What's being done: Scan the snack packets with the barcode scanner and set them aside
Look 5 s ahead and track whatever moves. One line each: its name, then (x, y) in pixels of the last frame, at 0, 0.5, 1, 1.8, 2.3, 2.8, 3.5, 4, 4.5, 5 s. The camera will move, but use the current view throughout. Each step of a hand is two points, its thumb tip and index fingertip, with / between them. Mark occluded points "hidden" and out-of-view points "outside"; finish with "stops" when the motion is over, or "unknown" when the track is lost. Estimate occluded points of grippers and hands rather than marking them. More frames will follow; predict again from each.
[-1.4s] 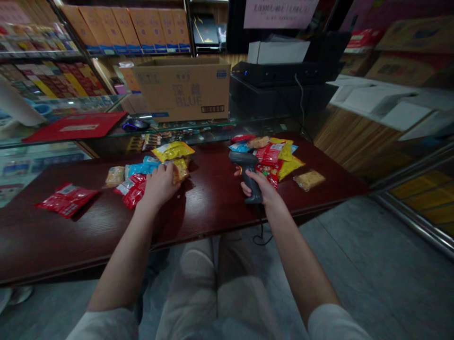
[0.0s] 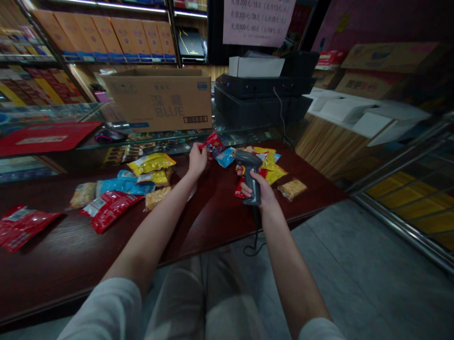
dark gray barcode scanner: (251, 172) (233, 186) (216, 194) (218, 191) (230, 182) (240, 173) (245, 173) (234, 177) (226, 184) (221, 190)
red snack bag with cartoon face: (212, 145) (182, 170) (170, 187) (169, 188) (153, 170) (159, 202) (144, 192) stops
light blue snack bag: (226, 158) (226, 158) (226, 158) (226, 158) (226, 158) (226, 158) (226, 156) (202, 174) (183, 164) (188, 169)
left hand: (205, 147)/(205, 147) (174, 166)/(174, 162) (172, 167)/(179, 160) (171, 169)/(181, 160) (135, 157)/(125, 147) (158, 167)/(155, 154) (228, 164)/(221, 156) (204, 173)/(196, 159) (185, 176)/(183, 165) (193, 183)/(179, 156)
right hand: (249, 172)/(241, 169) (234, 187)/(225, 184) (217, 197)/(210, 194) (218, 196)/(212, 190) (226, 181)/(220, 180) (240, 172)/(233, 170) (245, 170)/(238, 168) (232, 177)/(226, 177) (222, 187)/(218, 184) (216, 195)/(212, 190)

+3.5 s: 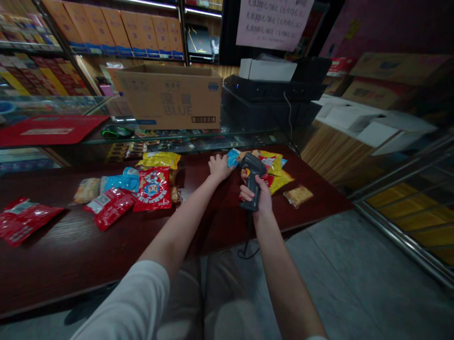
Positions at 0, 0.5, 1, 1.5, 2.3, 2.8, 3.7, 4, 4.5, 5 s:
dark gray barcode scanner: (253, 177) (242, 181) (234, 188) (228, 194) (232, 190) (236, 188) (264, 192) (263, 192) (237, 193) (239, 193)
light blue snack bag: (233, 158) (207, 176) (188, 166) (190, 173) (168, 171) (146, 174) (146, 183) stops
small tan pastry packet: (243, 155) (243, 155) (243, 155) (243, 155) hidden hidden (228, 168) (212, 166) (196, 172) (196, 171)
left hand: (233, 166)/(227, 157) (210, 174)/(202, 160) (192, 177)/(189, 166) (199, 184)/(187, 156) (179, 173)/(161, 151) (177, 176)/(176, 166) (230, 174)/(221, 167) (206, 163)/(215, 166) (193, 170)/(198, 168) (195, 169)/(197, 167)
right hand: (253, 174)/(246, 172) (240, 181)/(233, 180) (230, 190)/(225, 187) (224, 198)/(219, 192) (226, 196)/(222, 188) (231, 191)/(227, 184) (260, 196)/(256, 193) (260, 196)/(256, 193) (232, 196)/(229, 190) (233, 197)/(232, 191)

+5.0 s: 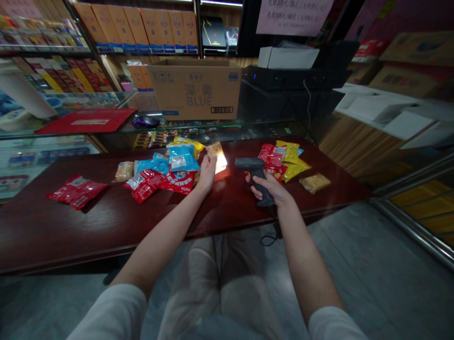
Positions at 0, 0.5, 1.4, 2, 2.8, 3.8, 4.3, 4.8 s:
dark gray barcode scanner: (257, 176) (258, 177) (259, 176) (283, 170) (291, 171) (252, 180) (265, 175) (263, 176)
small tan pastry packet: (216, 157) (209, 150) (173, 145) stops
red snack bag with white label: (272, 154) (272, 154) (272, 154) (272, 154) (252, 151) (205, 160) (178, 148) (181, 146)
left hand: (215, 155)/(216, 154) (208, 150)/(201, 137) (188, 146)/(177, 137) (236, 163)/(234, 156) (250, 158)/(247, 153) (204, 170)/(199, 151) (179, 154)/(163, 136) (183, 147)/(182, 140)
right hand: (252, 178)/(250, 175) (252, 178)/(250, 176) (255, 178)/(251, 174) (278, 174)/(274, 171) (286, 173)/(285, 173) (249, 182)/(244, 178) (260, 179)/(255, 172) (258, 178)/(254, 174)

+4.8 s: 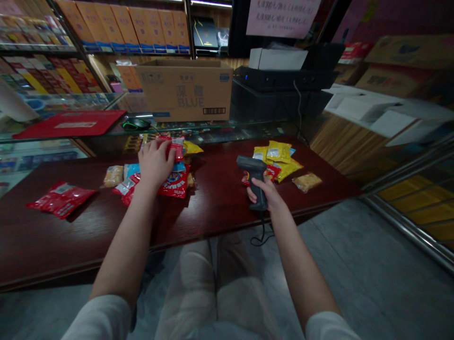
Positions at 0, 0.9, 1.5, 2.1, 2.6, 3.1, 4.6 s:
dark gray barcode scanner: (256, 178) (300, 168) (294, 169) (255, 170) (257, 170) (257, 173) (283, 170)
red snack bag with colorful print: (272, 173) (272, 173) (255, 164) (218, 151) (223, 154) (217, 159) (226, 171)
left hand: (174, 150)/(173, 142) (252, 175)/(250, 165) (247, 169)/(243, 166) (211, 145)/(220, 147) (218, 149)/(221, 152) (213, 152)/(214, 152) unknown
right hand: (251, 179)/(248, 175) (295, 170)/(292, 167) (291, 170)/(287, 169) (252, 170)/(246, 167) (254, 172)/(248, 169) (254, 174)/(247, 172) (281, 170)/(276, 170)

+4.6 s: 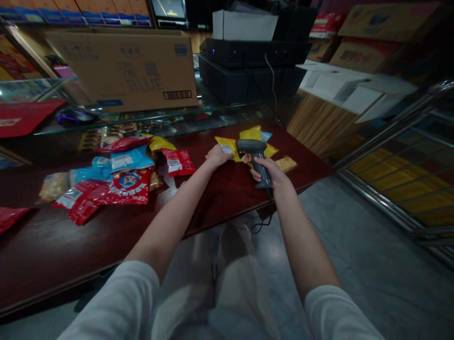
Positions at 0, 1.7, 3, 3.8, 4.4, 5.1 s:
dark gray barcode scanner: (257, 158) hidden (276, 162) (254, 159) (232, 168) (232, 169)
yellow snack bag: hidden (181, 146) (165, 154) stops
yellow snack bag: (250, 135) (250, 135) (248, 141) (188, 144) (178, 148) (178, 151)

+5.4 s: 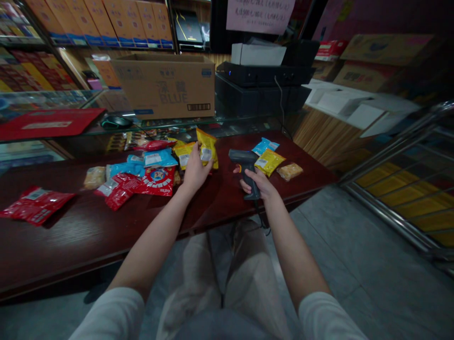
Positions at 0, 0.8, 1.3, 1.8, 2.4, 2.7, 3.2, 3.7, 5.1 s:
dark gray barcode scanner: (248, 168) (254, 164) (289, 160) (298, 169) (266, 159) (248, 162) (252, 163) (293, 151) (262, 152)
yellow snack bag: (207, 148) (195, 145) (211, 177) stops
yellow snack bag: (269, 161) (269, 161) (269, 161) (266, 159) (227, 131) (208, 138) (213, 142) (204, 148) (222, 168)
small tan pastry packet: (289, 171) (289, 171) (289, 171) (289, 171) (289, 171) (289, 171) (289, 171) (289, 171) (228, 143)
left hand: (209, 161)/(200, 142) (203, 159)/(202, 157) (254, 165)/(247, 159) (261, 170)/(253, 162) (226, 151)/(219, 133) (212, 155)/(201, 138) (213, 158)/(204, 141) (205, 152)/(194, 137) (223, 147)/(231, 146)
right hand: (245, 170)/(239, 168) (252, 165)/(246, 162) (288, 160)/(282, 160) (295, 169)/(289, 168) (263, 159)/(256, 158) (245, 163)/(238, 161) (248, 165)/(242, 162) (289, 151)/(284, 153) (262, 148)/(254, 154)

